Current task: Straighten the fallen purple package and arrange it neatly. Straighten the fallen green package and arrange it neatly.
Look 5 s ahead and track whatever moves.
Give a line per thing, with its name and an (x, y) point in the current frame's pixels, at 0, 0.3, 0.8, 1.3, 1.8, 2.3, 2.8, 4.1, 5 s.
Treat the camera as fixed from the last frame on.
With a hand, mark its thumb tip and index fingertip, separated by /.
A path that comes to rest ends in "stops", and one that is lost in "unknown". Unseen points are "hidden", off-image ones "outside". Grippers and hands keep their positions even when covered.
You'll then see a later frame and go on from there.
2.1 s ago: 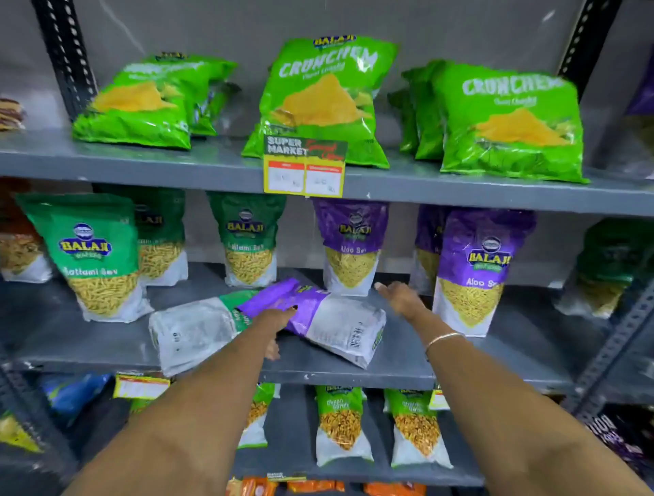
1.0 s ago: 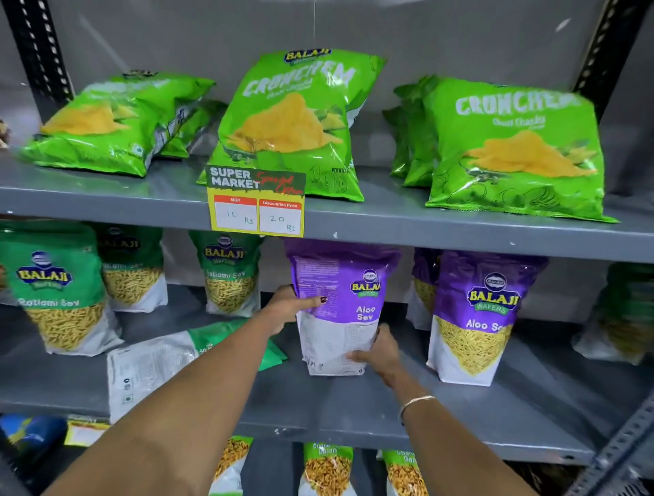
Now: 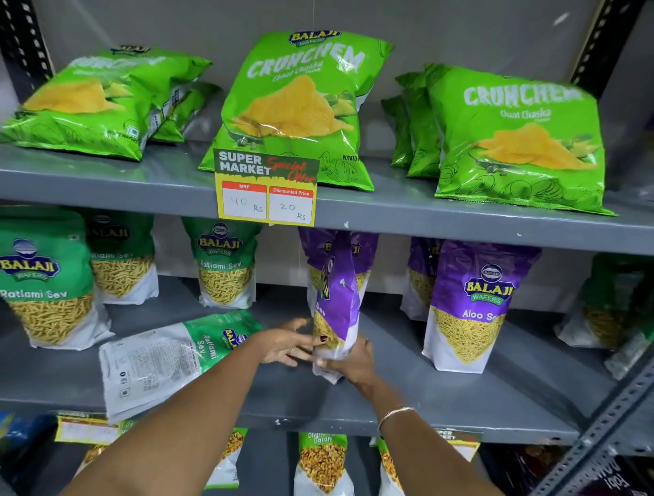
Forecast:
green Ratlami Sev pouch: (179, 360) (179, 360) (179, 360) (191, 352) (184, 364) (185, 309) (195, 289) (198, 299) (198, 290)
left hand: (322, 341)/(315, 326) (318, 336)/(307, 317) (322, 343)/(309, 320) (261, 331)/(247, 314) (153, 338)/(152, 340) (148, 339)/(156, 323) (175, 338)/(170, 315) (178, 332)/(181, 299) (155, 340)/(141, 324)
right hand: (319, 365)/(346, 338) (344, 366)/(350, 339) (355, 353)/(351, 329) (354, 352)/(365, 356) (228, 352)/(222, 364) (219, 272)/(224, 269) (218, 282)/(235, 275) (198, 352)/(214, 320) (213, 346)/(220, 347)

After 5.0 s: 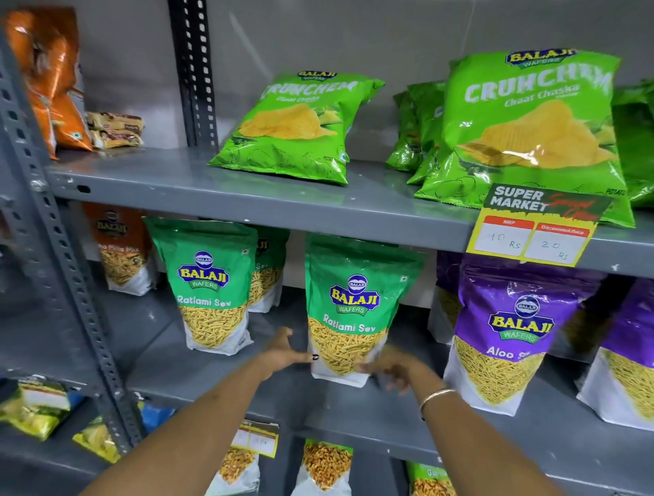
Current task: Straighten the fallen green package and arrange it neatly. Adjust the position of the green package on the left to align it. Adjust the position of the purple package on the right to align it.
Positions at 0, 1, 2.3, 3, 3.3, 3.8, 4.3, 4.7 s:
purple Aloo Sev pouch: (511, 332) (511, 332) (511, 332) (511, 332) (511, 332) (511, 332) (511, 338) (527, 360)
green Ratlami Sev pouch: (353, 310) (356, 309) (356, 309) (356, 335) (357, 340) (351, 343) stops
green Ratlami Sev pouch: (206, 284) (208, 302) (188, 317) stops
left hand: (307, 355)/(285, 335) (193, 356)/(190, 327) (326, 359)/(306, 337) (335, 390)/(317, 363) (334, 397)/(319, 369) (331, 429)/(302, 422) (487, 388)/(447, 356) (499, 415)/(465, 385)
right hand: (365, 368)/(371, 369) (205, 349)/(238, 329) (369, 362)/(401, 346) (363, 397)/(382, 368) (362, 404)/(382, 371) (398, 406)/(421, 387) (515, 393)/(529, 371) (525, 423)/(521, 394)

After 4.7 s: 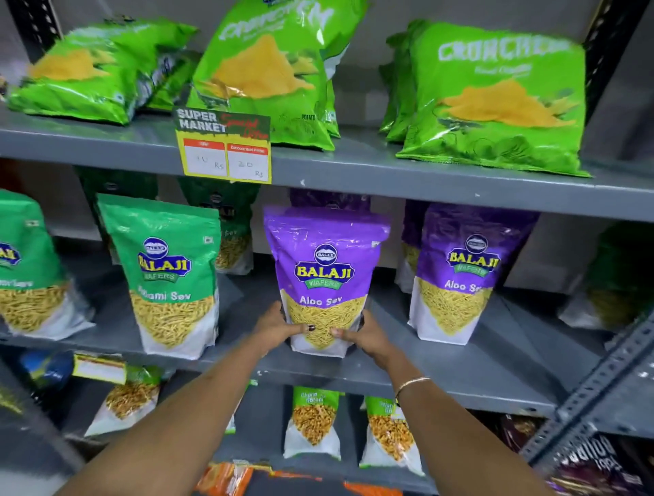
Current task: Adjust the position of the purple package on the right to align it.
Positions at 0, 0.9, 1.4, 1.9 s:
purple Aloo Sev pouch: (463, 273) (463, 273) (454, 273) (458, 290)
left hand: (308, 331)/(293, 312) (309, 363)/(284, 362) (435, 312)/(403, 291) (442, 340)/(423, 325)
right hand: (331, 337)/(345, 318) (349, 346)/(374, 324) (460, 322)/(493, 305) (470, 345)/(477, 328)

